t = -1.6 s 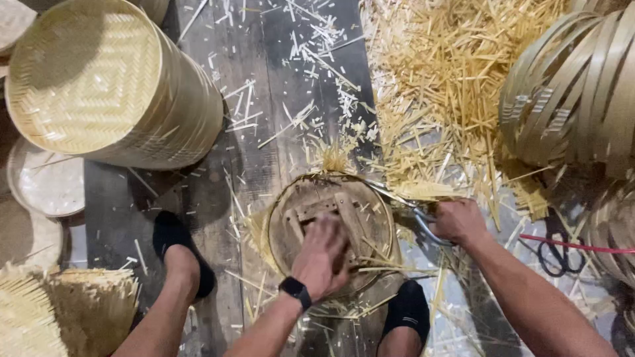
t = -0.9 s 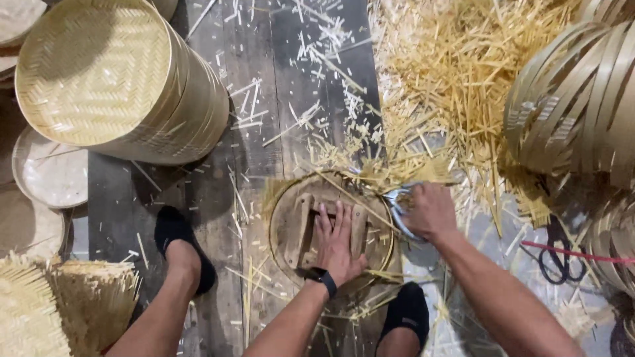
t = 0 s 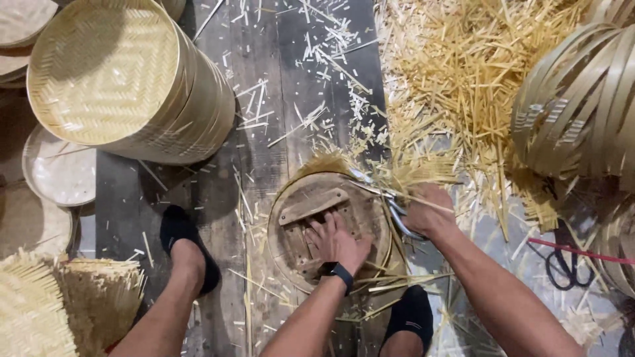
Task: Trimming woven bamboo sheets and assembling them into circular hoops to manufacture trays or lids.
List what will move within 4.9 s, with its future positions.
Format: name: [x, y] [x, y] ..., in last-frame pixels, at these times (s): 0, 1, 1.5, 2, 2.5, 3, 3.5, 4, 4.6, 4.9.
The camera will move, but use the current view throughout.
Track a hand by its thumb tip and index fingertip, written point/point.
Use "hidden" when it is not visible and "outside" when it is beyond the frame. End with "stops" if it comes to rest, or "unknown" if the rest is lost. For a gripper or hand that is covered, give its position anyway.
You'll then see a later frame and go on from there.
large steel scissors: [389, 199] [412, 230] [422, 222] [410, 213] [457, 186] [457, 215] stops
round wooden mold: [329, 232] [336, 234] [336, 236] [332, 242] [330, 242] [345, 246] [339, 237] [329, 249] [341, 222] [339, 220]
round woven bamboo tray: [329, 234] [336, 236] [336, 238] [331, 244] [330, 244] [339, 249] [339, 238] [329, 250] [341, 223] [339, 221]
small bunch of bamboo offcut strips: [389, 282] [389, 282] [389, 282] [389, 282] [389, 282] [389, 282] [398, 272] [437, 242] hidden hidden
left hand: [369, 237]/[332, 212] [363, 269]/[351, 227] [346, 272]/[354, 235] [329, 287]/[353, 248] [340, 276]/[347, 254] [375, 189]/[365, 189] [311, 185]/[304, 188] [278, 215]/[274, 220] [324, 283]/[320, 280] [324, 278]/[319, 280]
right hand: [398, 211]/[402, 188] [416, 233]/[430, 231] [420, 231]/[435, 215] [421, 228]/[432, 212] [444, 199]/[464, 209] [392, 236]/[398, 235] [404, 278]/[413, 253] [431, 229]/[433, 226] [393, 256]/[398, 253] [390, 251]/[396, 255]

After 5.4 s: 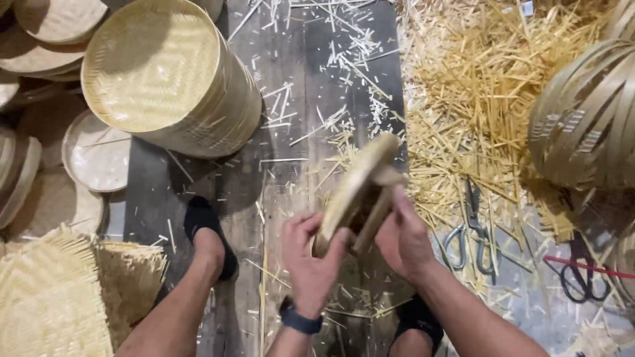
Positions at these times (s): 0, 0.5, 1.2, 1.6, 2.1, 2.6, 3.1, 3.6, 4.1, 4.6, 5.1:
round wooden mold: [365, 206] [419, 261] [394, 294] [325, 217] [325, 217] [325, 217] [325, 217] [325, 217] [325, 217] [325, 217] hidden
round woven bamboo tray: [352, 193] [306, 182] [345, 216] [354, 167] [145, 55] [157, 55] stops
woven bamboo sheet: [48, 302] [48, 302] [48, 302] [48, 302] [48, 302] [48, 302] [23, 315] [329, 141] [360, 214] [377, 211] [360, 212]
left hand: [345, 231]/[323, 215] [238, 176]/[241, 180] [413, 267]/[385, 218] [299, 226]/[319, 219] [178, 126]/[179, 96] [176, 149]/[142, 103] [145, 261]/[127, 223] [274, 273]/[295, 246] [299, 218]/[293, 219] [322, 241]/[324, 236] [297, 217]/[290, 209]
right hand: [401, 186]/[366, 180] [447, 247]/[427, 233] [400, 288]/[404, 286] [400, 281]/[405, 287] [403, 278]/[405, 281] [402, 277]/[403, 279] [400, 274]/[405, 276] [462, 233]/[436, 230] [416, 225]/[419, 215] [356, 246]/[357, 214] [356, 244]/[357, 213]

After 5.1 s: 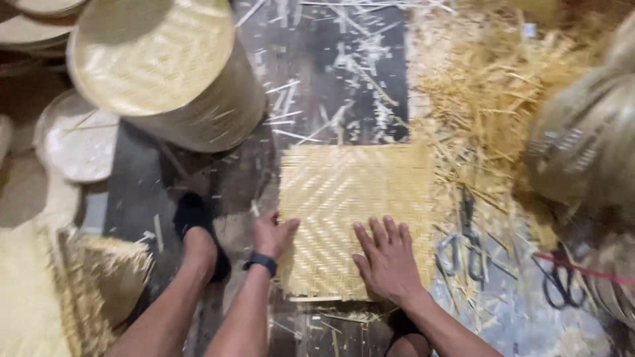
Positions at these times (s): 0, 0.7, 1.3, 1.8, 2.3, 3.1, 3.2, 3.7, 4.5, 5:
woven bamboo sheet: [355, 220] [341, 222] [339, 220] [356, 221] stops
bamboo hoop: hidden outside outside [543, 225] outside [402, 251] [409, 258] [394, 217] [365, 227] [352, 221]
left hand: [294, 222]/[287, 214] [287, 222]/[278, 216] [287, 217]/[263, 206] [403, 182]/[396, 155] [361, 254]/[386, 276] [272, 223]/[302, 231] [277, 226]/[303, 235] [271, 207]/[283, 236] [276, 204]/[285, 194] [290, 216]/[283, 206]
right hand: [357, 254]/[360, 222] outside unknown

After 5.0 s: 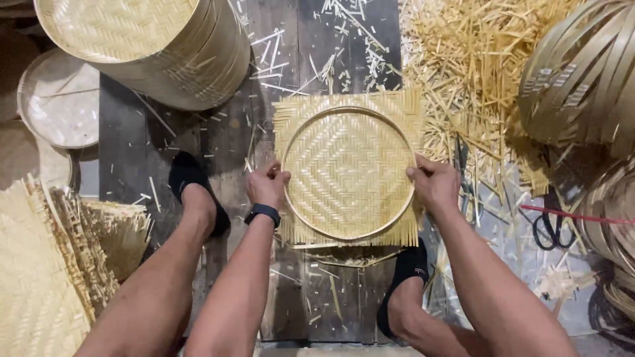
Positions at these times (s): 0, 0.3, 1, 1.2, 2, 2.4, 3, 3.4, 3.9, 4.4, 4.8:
woven bamboo sheet: [347, 169] [347, 169] [351, 174] [348, 171] [365, 159] [361, 170] [348, 184] [355, 174] [347, 161] [351, 162] [355, 154]
bamboo hoop: [348, 174] [348, 172] [351, 181] [348, 180] [364, 169] [361, 171] [349, 188] [354, 176] [346, 165] [350, 167] [354, 156]
left hand: [286, 173]/[278, 165] [285, 172]/[281, 165] [289, 176]/[284, 173] [286, 178]/[281, 177] [353, 113]/[352, 105] [356, 107]/[348, 122] [344, 114]/[334, 123] [306, 120]/[302, 137] [282, 131]/[280, 142] [276, 154]/[271, 154] [272, 140]/[292, 137]
right hand: [410, 170]/[417, 156] [409, 167]/[417, 161] [414, 175]/[417, 173] [414, 177]/[415, 173] [351, 165]/[355, 151] [367, 103]/[364, 114] [401, 119]/[398, 129] [331, 93]/[346, 116] [393, 96]/[392, 97] [436, 174]/[435, 173] [449, 142]/[418, 147]

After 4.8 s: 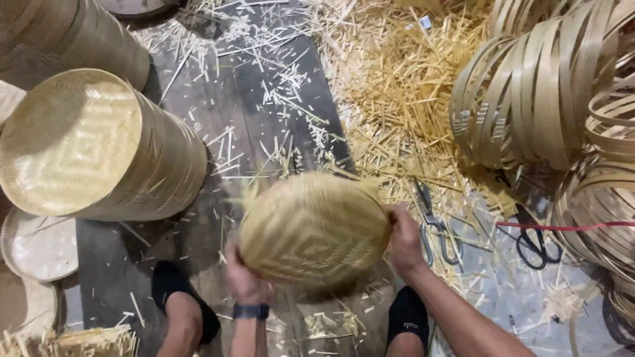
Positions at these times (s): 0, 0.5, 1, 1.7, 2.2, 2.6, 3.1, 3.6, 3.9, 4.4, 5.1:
large steel scissors: [432, 222] [432, 222] [426, 232] [400, 229] [411, 229] [410, 224] [399, 211] [395, 218] [404, 220] [401, 221] [381, 219]
woven bamboo sheet: [314, 232] [329, 256] [331, 247] [331, 247] [331, 246] [335, 253] [331, 251] [329, 260] [329, 261] [322, 257] [322, 261]
bamboo hoop: [314, 234] [329, 256] [331, 247] [331, 247] [331, 246] [335, 253] [331, 251] [329, 260] [329, 261] [322, 257] [322, 261]
left hand: [230, 239]/[253, 225] [276, 235]/[257, 232] [364, 254]/[337, 216] [364, 257]/[344, 219] [362, 265]/[346, 224] [358, 277]/[354, 232] [344, 288]/[361, 249] [364, 266]/[330, 236] [356, 277]/[334, 241] [340, 297]/[341, 251] [359, 257]/[321, 228]
right hand: [399, 203]/[375, 209] [409, 239]/[415, 229] [424, 255]/[438, 247] [407, 243]/[424, 238] [408, 243]/[425, 237] [413, 237]/[419, 218] [418, 236]/[425, 220] [403, 236]/[413, 214] [414, 234]/[415, 220] [407, 231]/[417, 222] [390, 226]/[396, 219]

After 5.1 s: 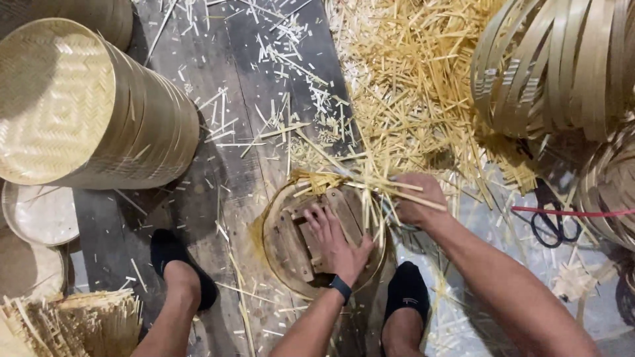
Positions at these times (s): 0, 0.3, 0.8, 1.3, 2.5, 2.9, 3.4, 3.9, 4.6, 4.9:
large steel scissors: [387, 197] [393, 197] [377, 192] [375, 187] [401, 203] [400, 200] [400, 204] [436, 162] [451, 154] [438, 193]
clump of bamboo trimmings: hidden hidden hidden hidden [388, 200] [388, 200] [388, 200] [397, 141] [425, 86] hidden
left hand: [363, 236]/[322, 204] [361, 255]/[336, 209] [354, 273]/[348, 223] [335, 282]/[352, 241] [341, 283]/[339, 233] [320, 272]/[340, 245] [315, 279]/[337, 258] [317, 287]/[338, 260] [333, 278]/[339, 258] [341, 186]/[338, 181]
right hand: [398, 203]/[406, 195] [406, 206]/[413, 199] [412, 206]/[414, 190] [395, 198]/[403, 189] [413, 214]/[417, 197] [420, 215]/[426, 204] [411, 217]/[418, 195] [430, 166]/[434, 156] [454, 171]/[459, 174] [444, 220]/[464, 203]

